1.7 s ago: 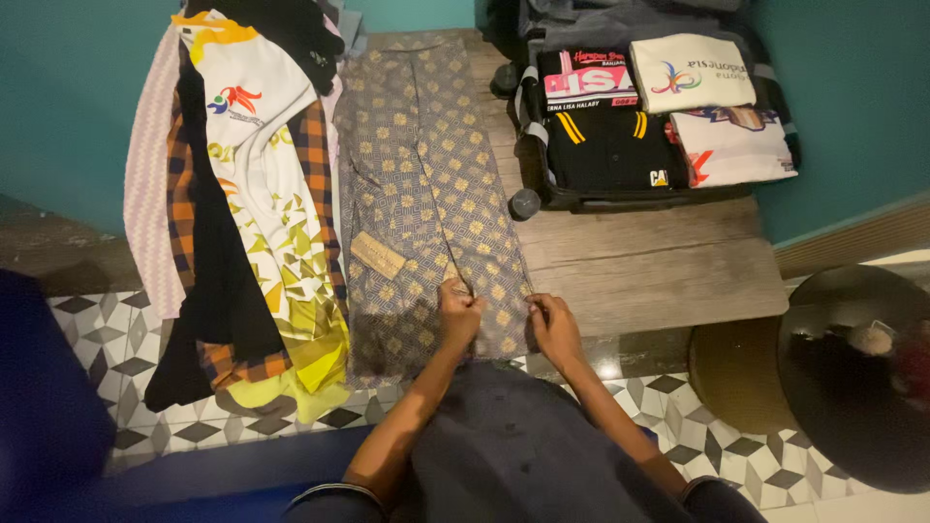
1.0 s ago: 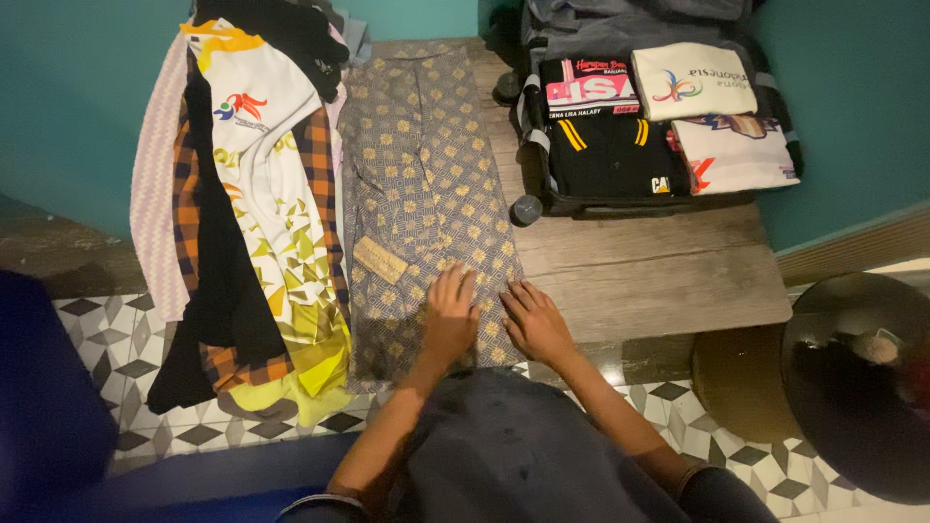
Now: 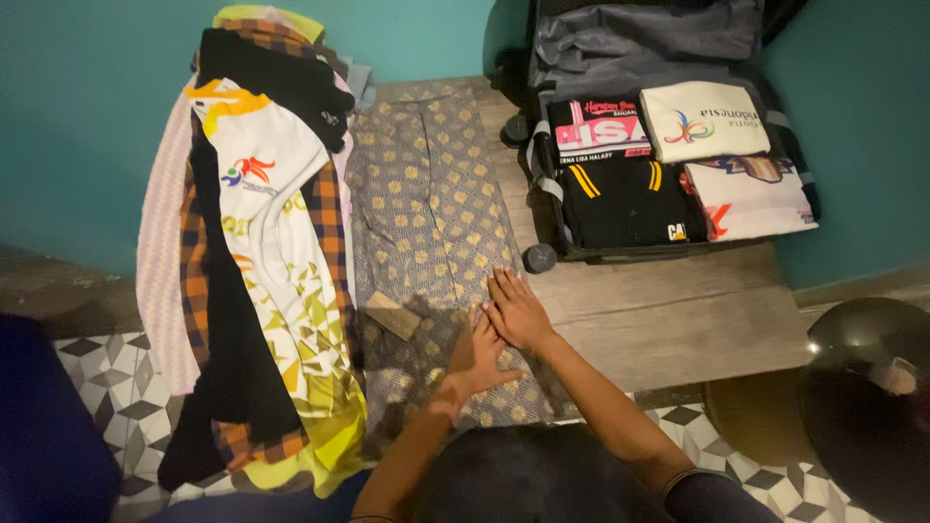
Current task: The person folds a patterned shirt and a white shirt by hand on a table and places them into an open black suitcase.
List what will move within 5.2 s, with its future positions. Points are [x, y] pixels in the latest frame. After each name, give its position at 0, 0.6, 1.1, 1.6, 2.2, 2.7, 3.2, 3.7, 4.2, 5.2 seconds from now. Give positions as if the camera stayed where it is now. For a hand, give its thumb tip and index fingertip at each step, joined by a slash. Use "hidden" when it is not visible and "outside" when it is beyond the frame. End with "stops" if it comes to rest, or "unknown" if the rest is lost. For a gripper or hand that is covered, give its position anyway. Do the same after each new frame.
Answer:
grey and gold patterned shirt: [439, 254] [437, 248] [438, 244] [439, 237] [450, 236] [449, 255] [450, 242] [456, 239] [461, 227] [475, 231]
left hand: [527, 378]/[515, 322] [507, 303]/[495, 283] [515, 267]/[493, 233] [517, 273]/[499, 238] [461, 266]/[435, 236] [437, 271]/[407, 242] [386, 227]/[377, 201] [387, 229]/[371, 213] [403, 235]/[391, 225] [478, 242]/[464, 230]
right hand: [486, 304]/[489, 276] [465, 241]/[469, 219] [451, 196]/[450, 171] [434, 174]/[432, 144] [443, 190]/[449, 162] [447, 223]/[454, 191] [400, 174]/[405, 160] [365, 168]/[386, 162] [386, 151]/[391, 147] [439, 152]/[445, 134]

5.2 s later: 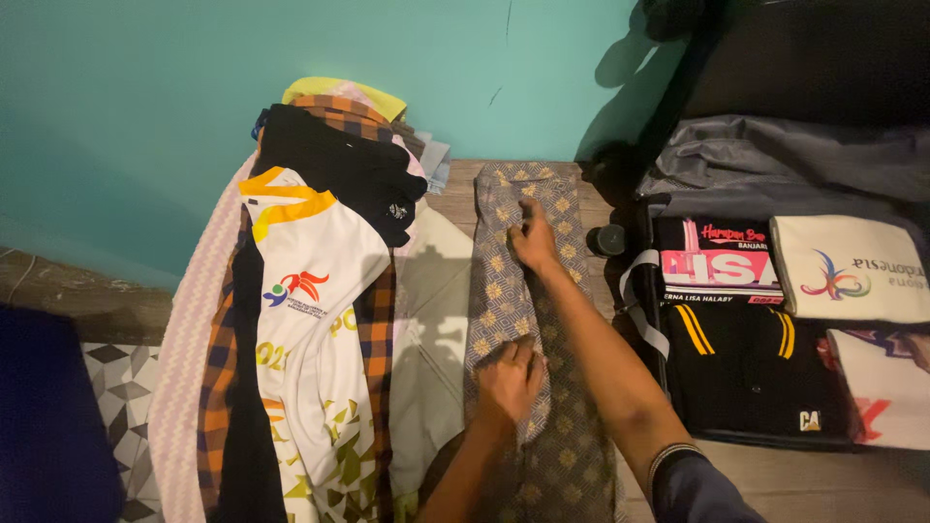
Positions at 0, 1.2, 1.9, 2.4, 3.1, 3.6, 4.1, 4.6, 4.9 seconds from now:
grey and gold patterned shirt: [538, 337] [528, 321] [524, 315] [524, 313] [531, 330] [526, 366] [526, 380] [524, 397] [527, 386]
left hand: [540, 363]/[525, 339] [530, 342]/[511, 301] [517, 316]/[522, 277] [525, 337]/[524, 280] [519, 392]/[502, 351] [493, 479]/[477, 437] outside/[451, 485] outside/[458, 504] [501, 512]/[500, 466]
right hand: [510, 224]/[522, 203] [493, 209]/[480, 192] [467, 238]/[457, 207] [463, 238]/[463, 190] [484, 301]/[483, 264] [498, 455]/[498, 416] [480, 471]/[490, 453] [496, 517]/[500, 496] [513, 521]/[534, 499]

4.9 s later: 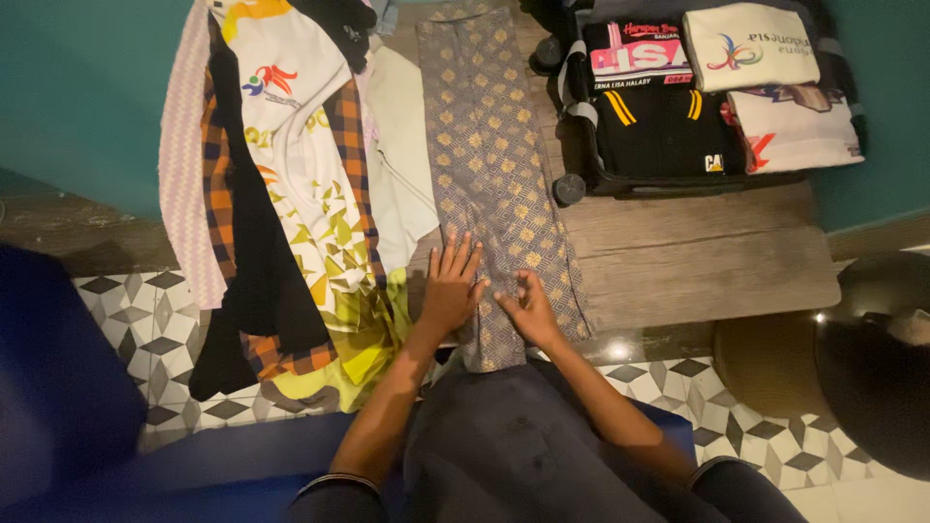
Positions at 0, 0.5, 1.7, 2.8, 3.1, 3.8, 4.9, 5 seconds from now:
grey and gold patterned shirt: [491, 182] [496, 181] [495, 177] [485, 175] [486, 174] [493, 162] [485, 152] [487, 151]
left hand: [486, 280]/[479, 243] [494, 294]/[474, 245] [490, 254]/[492, 221] [495, 273]/[480, 245] [493, 256]/[488, 234] [491, 176]/[475, 153] [489, 175]/[472, 140] [491, 169]/[473, 135]
right hand: [498, 293]/[512, 278] [500, 302]/[510, 276] [504, 295]/[509, 276] [474, 222]/[472, 194] [473, 189]/[480, 162] [454, 114]/[457, 84] [439, 81]/[443, 55] [446, 88]/[448, 63]

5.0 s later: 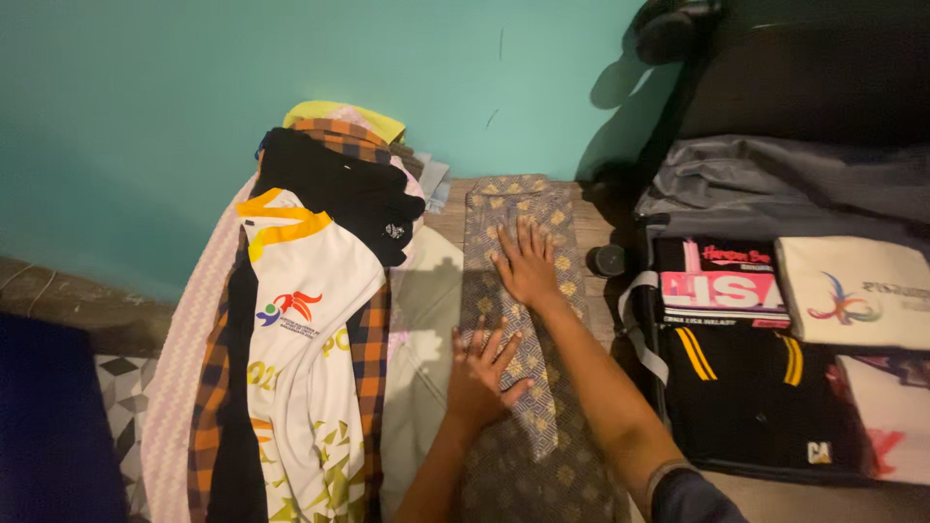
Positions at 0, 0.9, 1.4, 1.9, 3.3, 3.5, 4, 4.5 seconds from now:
grey and gold patterned shirt: [530, 349] [526, 415] [529, 434] [534, 440] [537, 430] [543, 447] [541, 453] [541, 443]
left hand: [531, 382]/[516, 333] outside/[502, 487] outside/[502, 520] outside outside outside outside outside
right hand: [494, 256]/[502, 224] outside/[535, 503] outside/[556, 520] outside outside outside outside outside

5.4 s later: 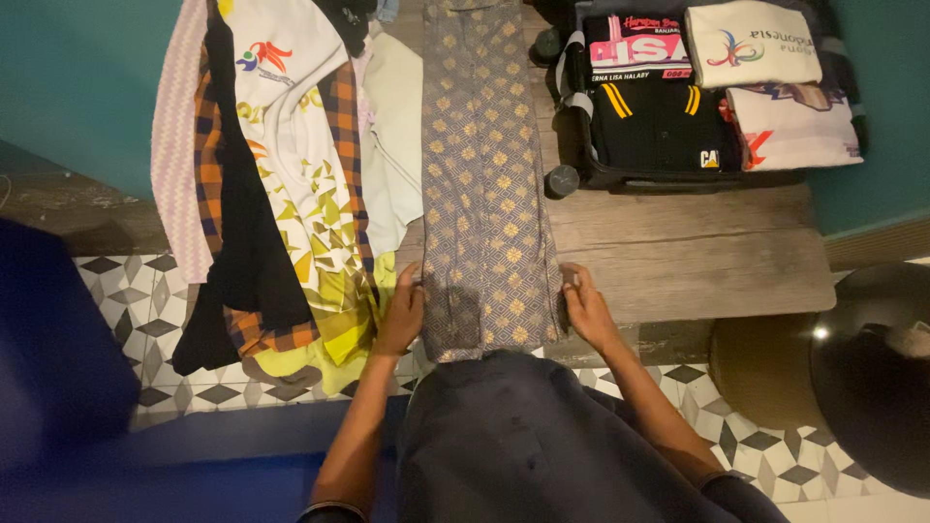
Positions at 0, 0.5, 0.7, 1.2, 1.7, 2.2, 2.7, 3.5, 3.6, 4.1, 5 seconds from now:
grey and gold patterned shirt: [484, 182] [484, 179] [486, 179] [480, 213] [480, 166] [474, 164] stops
left hand: [419, 287]/[414, 263] [421, 283]/[438, 265] [424, 287]/[435, 275] [423, 322]/[424, 307] [424, 207]/[426, 232] [428, 238]/[419, 232] [420, 247]/[401, 230] [471, 232]/[456, 195] [471, 231]/[456, 195] [471, 208]/[453, 170] [467, 234]/[453, 200]
right hand: [566, 285]/[564, 269] [555, 284]/[541, 272] [555, 288]/[542, 276] [556, 311]/[542, 304] [535, 219]/[539, 230] [533, 226]/[535, 233] [526, 232]/[547, 207] [483, 223]/[493, 186] [482, 221]/[494, 186] [479, 205]/[489, 170] [487, 239]/[498, 203]

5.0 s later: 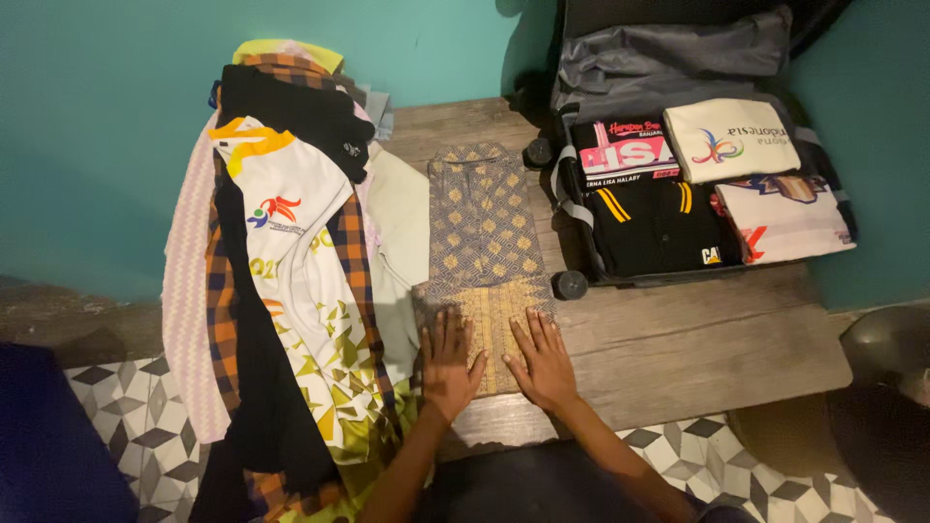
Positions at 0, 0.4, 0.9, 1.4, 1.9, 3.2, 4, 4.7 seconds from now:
grey and gold patterned shirt: [485, 272] [481, 279] [483, 280] [488, 289] [498, 340] [491, 321] stops
left hand: [484, 352]/[467, 317] [472, 331]/[459, 296] [448, 389]/[443, 351] [447, 415]/[452, 386] [459, 475]/[453, 432] [448, 346]/[417, 333] [436, 374]/[433, 382] [441, 377]/[428, 367]
right hand: [506, 357]/[514, 318] [497, 327]/[501, 290] [530, 385]/[536, 347] [547, 410]/[547, 385] [583, 441]/[583, 428] [547, 312]/[553, 297] [548, 339]/[547, 333] [557, 354]/[561, 348]

